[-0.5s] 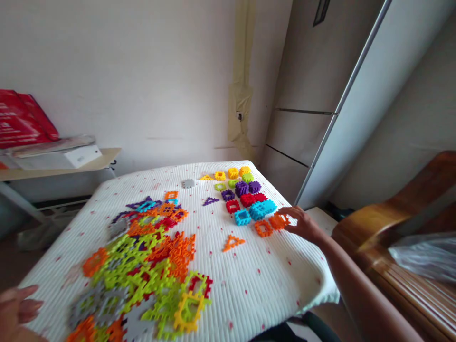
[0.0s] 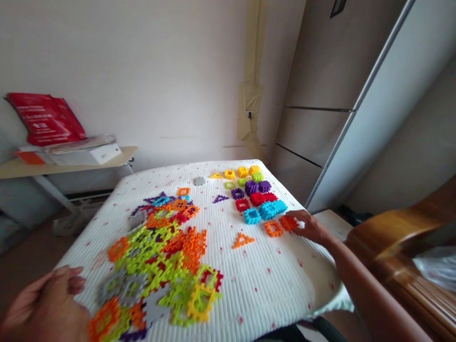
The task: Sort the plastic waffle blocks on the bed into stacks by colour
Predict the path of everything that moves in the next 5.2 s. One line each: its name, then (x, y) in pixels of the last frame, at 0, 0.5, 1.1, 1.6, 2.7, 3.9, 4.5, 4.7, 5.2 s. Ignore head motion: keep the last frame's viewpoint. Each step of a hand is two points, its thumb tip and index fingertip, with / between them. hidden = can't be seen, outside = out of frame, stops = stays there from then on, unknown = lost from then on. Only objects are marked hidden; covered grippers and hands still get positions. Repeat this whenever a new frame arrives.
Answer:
orange square waffle block: (118, 249) (118, 249) (118, 249) (120, 257) (164, 217) (230, 243) (288, 224) (286, 225) (280, 226)

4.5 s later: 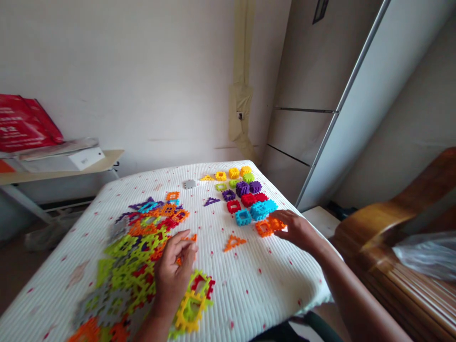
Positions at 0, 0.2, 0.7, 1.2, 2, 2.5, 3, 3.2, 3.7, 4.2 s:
orange square waffle block: (168, 209) (168, 209) (168, 209) (168, 209) (168, 209) (168, 209) (168, 209) (169, 206) (170, 198) (170, 228)
left hand: (195, 246)/(188, 235) (195, 246)/(189, 235) (194, 245)/(189, 236) (193, 244)/(190, 235) (193, 245)/(192, 236) (179, 244)/(182, 237) (158, 213)/(166, 206) (167, 214)/(176, 204) (171, 208)/(173, 194) (172, 238)/(164, 220)
right hand: (277, 230)/(267, 217) (277, 232)/(267, 220) (270, 235)/(260, 224) (287, 227)/(277, 216) (282, 226)/(273, 219) (282, 223)/(275, 213) (226, 250)/(225, 254) (221, 257)/(220, 262) stops

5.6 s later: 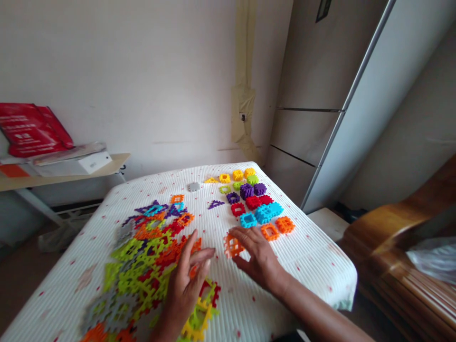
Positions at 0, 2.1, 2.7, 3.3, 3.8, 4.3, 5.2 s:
orange square waffle block: (234, 244) hidden (284, 225) stops
lime green window waffle block: hidden hidden (131, 249) (124, 248) (117, 246) (108, 254) (118, 246)
left hand: (205, 259)/(194, 234) (176, 256)/(183, 247) (133, 256)/(132, 245) (113, 252)/(121, 246) (103, 254)/(106, 249) (96, 260)/(96, 254) (111, 255)/(108, 248)

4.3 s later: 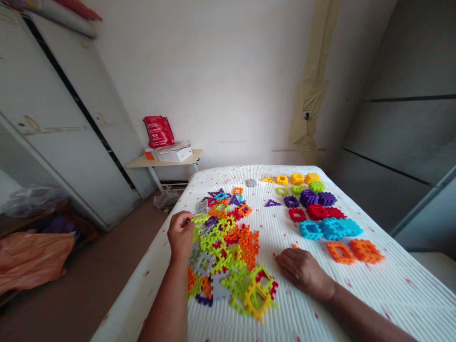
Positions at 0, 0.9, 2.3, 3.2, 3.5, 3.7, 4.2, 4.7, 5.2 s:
lime green window waffle block: (199, 219) (206, 215) (256, 228) (275, 191) (295, 180) (294, 184) (294, 189) stops
left hand: (193, 221)/(192, 217) (202, 220)/(200, 215) (251, 230)/(246, 223) (242, 225)/(235, 220) (239, 226)/(233, 222) (237, 227)/(232, 225) (235, 226)/(232, 224) (221, 219)/(221, 220) (195, 222)/(194, 221)
right hand: (280, 263)/(279, 268) (280, 263)/(279, 268) (263, 248)/(263, 222) (275, 200)/(270, 187) (297, 186)/(291, 177) (298, 189)/(291, 181) (291, 188)/(290, 184) (290, 187)/(282, 181) (271, 250)/(262, 246)

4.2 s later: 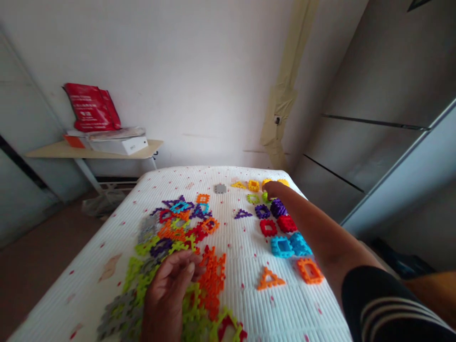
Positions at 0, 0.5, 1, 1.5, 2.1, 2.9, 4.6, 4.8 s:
lime green window waffle block: hidden hidden (146, 248) (146, 244) (161, 239) (203, 248) hidden (265, 197)
left hand: (193, 263)/(189, 256) (169, 261)/(171, 257) (133, 251)/(133, 249) (148, 251)/(141, 242) (168, 253)/(161, 229) (201, 248)/(197, 233) (193, 244)/(181, 222) (177, 239)/(167, 218)
right hand: (262, 195)/(262, 191) (262, 195)/(254, 189) (240, 283)/(229, 278) (238, 285)/(228, 286) (231, 276)/(225, 269) (211, 262)/(208, 229) unknown

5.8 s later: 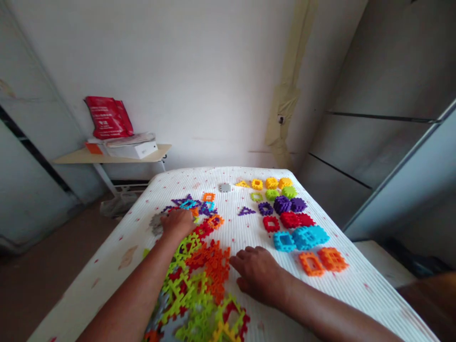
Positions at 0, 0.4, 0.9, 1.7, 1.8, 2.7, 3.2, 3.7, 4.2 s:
lime green square waffle block: (190, 226) (191, 224) (193, 222) (197, 234) (216, 221) (254, 195) stops
lime green square waffle block: hidden hidden hidden hidden hidden (184, 247) (184, 247) (185, 250) (191, 239)
left hand: (191, 224)/(191, 225) (185, 227)/(188, 226) (185, 225)/(189, 218) (201, 236)/(195, 223) (196, 234)/(190, 221) (142, 238)/(135, 233) (169, 246)/(173, 241) (179, 247)/(182, 244) (190, 244)/(180, 255)
right hand: (240, 278)/(236, 271) (239, 277)/(237, 269) (242, 277)/(238, 272) (209, 244)/(205, 226) (221, 228)/(217, 212) (254, 199)/(254, 194) (250, 198)/(250, 193) (230, 236)/(223, 226) (200, 261)/(197, 235)

